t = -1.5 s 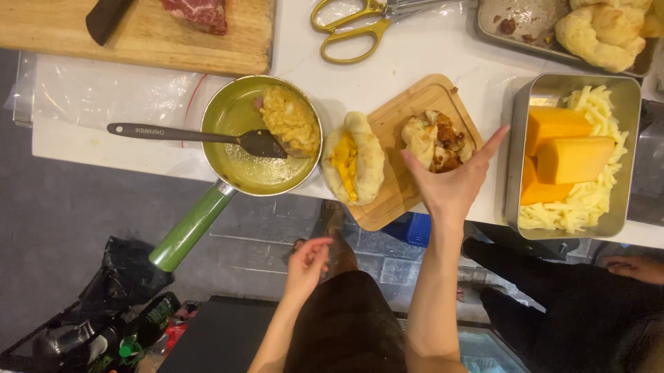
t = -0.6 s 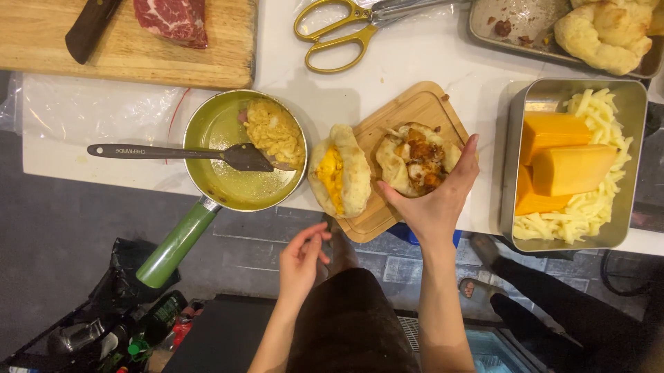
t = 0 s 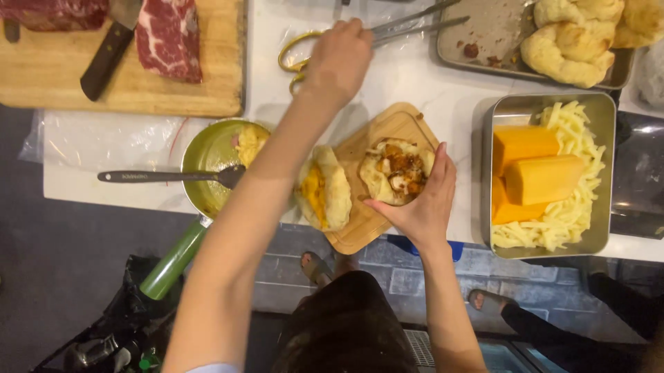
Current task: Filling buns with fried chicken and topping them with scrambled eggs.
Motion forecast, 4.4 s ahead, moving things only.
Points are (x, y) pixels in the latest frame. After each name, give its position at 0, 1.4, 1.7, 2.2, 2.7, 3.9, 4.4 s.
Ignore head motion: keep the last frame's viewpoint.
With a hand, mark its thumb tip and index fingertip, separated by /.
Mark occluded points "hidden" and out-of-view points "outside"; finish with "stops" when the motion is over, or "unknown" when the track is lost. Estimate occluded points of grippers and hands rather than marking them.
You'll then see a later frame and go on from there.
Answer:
metal tongs: (399, 27) (358, 137) (360, 130) (368, 138) (361, 130) (345, 142) (343, 148)
left hand: (364, 48)/(362, 39) (300, 144)/(336, 127) (320, 141)/(335, 120) (314, 137)/(343, 125) (307, 145)/(342, 119) (293, 159)/(317, 134) (296, 171)/(319, 142)
right hand: (366, 201)/(447, 144) (365, 199)/(447, 146) (366, 201)/(449, 149) (366, 201)/(452, 151) (368, 202)/(457, 145) (369, 199)/(437, 137) (373, 196)/(431, 139)

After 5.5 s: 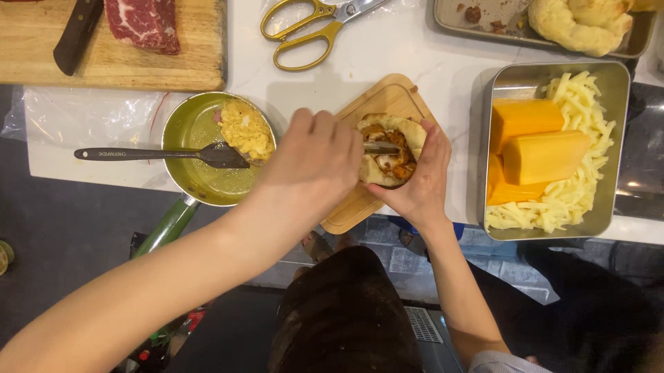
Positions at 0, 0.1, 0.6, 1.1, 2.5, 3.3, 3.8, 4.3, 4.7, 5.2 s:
metal tongs: (367, 148) (367, 155) (375, 165) (383, 175) (361, 155) (316, 145) (216, 298) (197, 295) (180, 275) outside
bun filled with fried chicken: (390, 151) (393, 151) (397, 151) (398, 147) (399, 143) (388, 151) (358, 170) (348, 182) (364, 163) (296, 191)
left hand: (323, 167)/(327, 149) (327, 171)/(331, 152) (341, 178)/(336, 165) (342, 195)/(340, 179) (323, 162)/(338, 141) (265, 183)/(297, 129) (187, 340)/(181, 307) (179, 338)/(168, 304) (162, 324)/(145, 287) outside
right hand: (365, 183)/(435, 122) (364, 183)/(435, 123) (369, 175)/(436, 134) (366, 176)/(449, 136) (364, 178)/(444, 131) (363, 183)/(433, 115) (370, 168)/(459, 103) (379, 168)/(478, 113) (371, 171)/(459, 110) (438, 216)/(434, 220)

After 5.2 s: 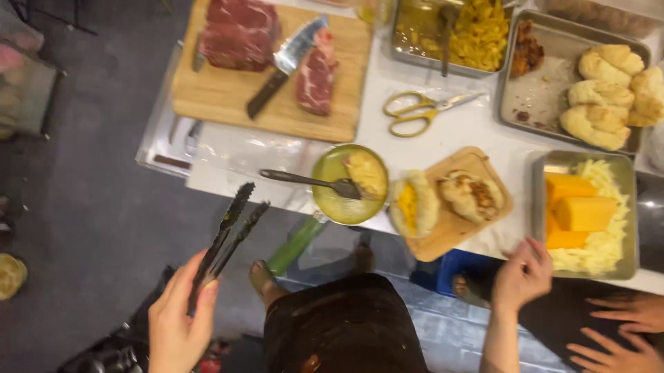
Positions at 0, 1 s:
metal tongs: (223, 247) (49, 71)
left hand: (215, 283)/(209, 253) (76, 92)/(109, 116)
right hand: (518, 243)/(514, 246) (223, 233)/(228, 201)

